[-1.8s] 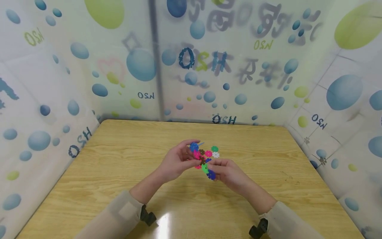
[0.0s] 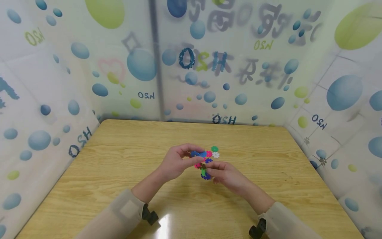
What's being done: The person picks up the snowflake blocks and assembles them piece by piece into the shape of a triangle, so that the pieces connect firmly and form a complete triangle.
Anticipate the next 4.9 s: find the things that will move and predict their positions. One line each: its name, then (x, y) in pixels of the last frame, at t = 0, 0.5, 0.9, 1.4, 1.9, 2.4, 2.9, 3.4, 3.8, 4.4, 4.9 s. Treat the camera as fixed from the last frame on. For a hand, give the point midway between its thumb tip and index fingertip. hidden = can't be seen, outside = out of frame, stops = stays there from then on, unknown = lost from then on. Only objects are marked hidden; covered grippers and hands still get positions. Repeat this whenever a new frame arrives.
yellow snowflake block: hidden (215, 166) (216, 164) (220, 166) (214, 158) (211, 158) (210, 157) stops
joined lime green and blue snowflake pair: (205, 174) (200, 170) (197, 167) (197, 168) (197, 169) (197, 170) (197, 171) (196, 172) (196, 172) (194, 170) (193, 170)
right hand: (201, 169) (212, 164) (214, 165) (218, 165) (212, 158) (210, 158) stops

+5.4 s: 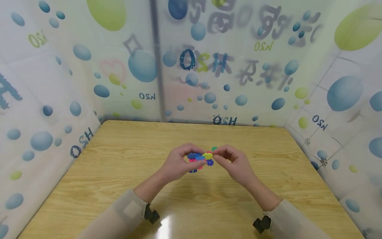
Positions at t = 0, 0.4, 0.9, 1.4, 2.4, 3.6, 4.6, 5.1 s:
white snowflake block: (216, 156) (216, 156) (216, 156) (218, 159) (224, 161) (217, 157) (215, 158) (215, 160)
right hand: (210, 156) (215, 152) (215, 155) (216, 158) (221, 159) (215, 155) (213, 159) (212, 160)

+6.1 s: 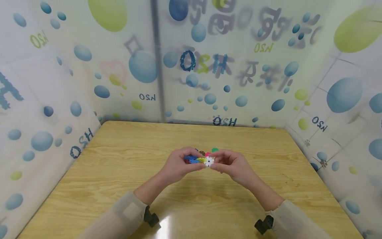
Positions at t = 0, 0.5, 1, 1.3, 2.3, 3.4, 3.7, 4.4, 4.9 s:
dark blue snowflake block: (209, 164) (209, 164) (209, 164) (209, 164) (212, 166) (217, 160) stops
right hand: (208, 162) (213, 157) (208, 161) (206, 161) (209, 165) (216, 159) stops

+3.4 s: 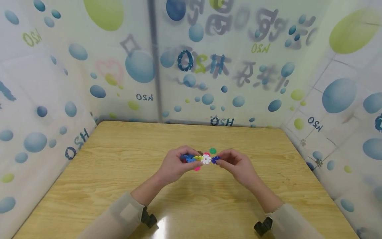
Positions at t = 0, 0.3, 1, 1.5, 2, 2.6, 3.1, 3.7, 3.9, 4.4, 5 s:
right hand: (213, 160) (215, 159) (214, 160) (214, 161) (215, 161) (214, 157) (218, 153) (213, 148) (212, 149) (211, 152) (215, 152)

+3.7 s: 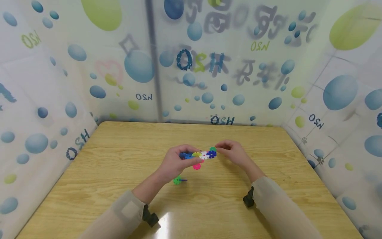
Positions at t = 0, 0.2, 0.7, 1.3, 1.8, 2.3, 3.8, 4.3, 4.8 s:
green snowflake block: (213, 149) (213, 149) (213, 149) (219, 149) (220, 154) (219, 158) (217, 159) (216, 160) (214, 152)
right hand: (213, 147) (212, 148) (211, 151) (215, 151) (218, 151) (217, 154) (213, 156) stops

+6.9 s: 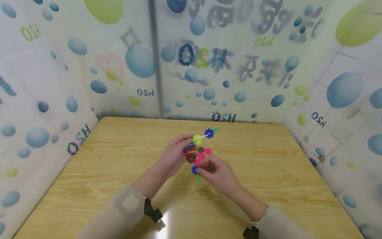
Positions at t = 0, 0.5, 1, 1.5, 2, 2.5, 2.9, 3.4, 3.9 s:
yellow snowflake block: (198, 140) (198, 140) (197, 138) (196, 137) (197, 137) (198, 141) (197, 141) (203, 140) (208, 138)
white snowflake block: (203, 137) (204, 136) (203, 134) (202, 133) (203, 133) (205, 137) (203, 137) (209, 136) (215, 137)
dark blue snowflake block: (209, 133) (210, 133) (208, 131) (207, 130) (209, 130) (212, 134) (210, 133) (215, 134) (221, 136)
green snowflake block: (215, 130) (216, 129) (214, 127) (212, 126) (215, 126) (219, 130) (217, 130) (222, 131) (228, 134)
joined lime green and blue snowflake pair: (196, 173) (198, 168) (197, 165) (197, 165) (199, 167) (198, 169) (198, 168) (200, 167) (203, 166)
left hand: (190, 139) (191, 138) (191, 137) (189, 136) (191, 137) (191, 140) (189, 140) (193, 140) (198, 147)
right hand: (195, 169) (196, 168) (195, 168) (202, 161) (194, 171) (194, 174) (192, 173) (194, 171) (197, 168)

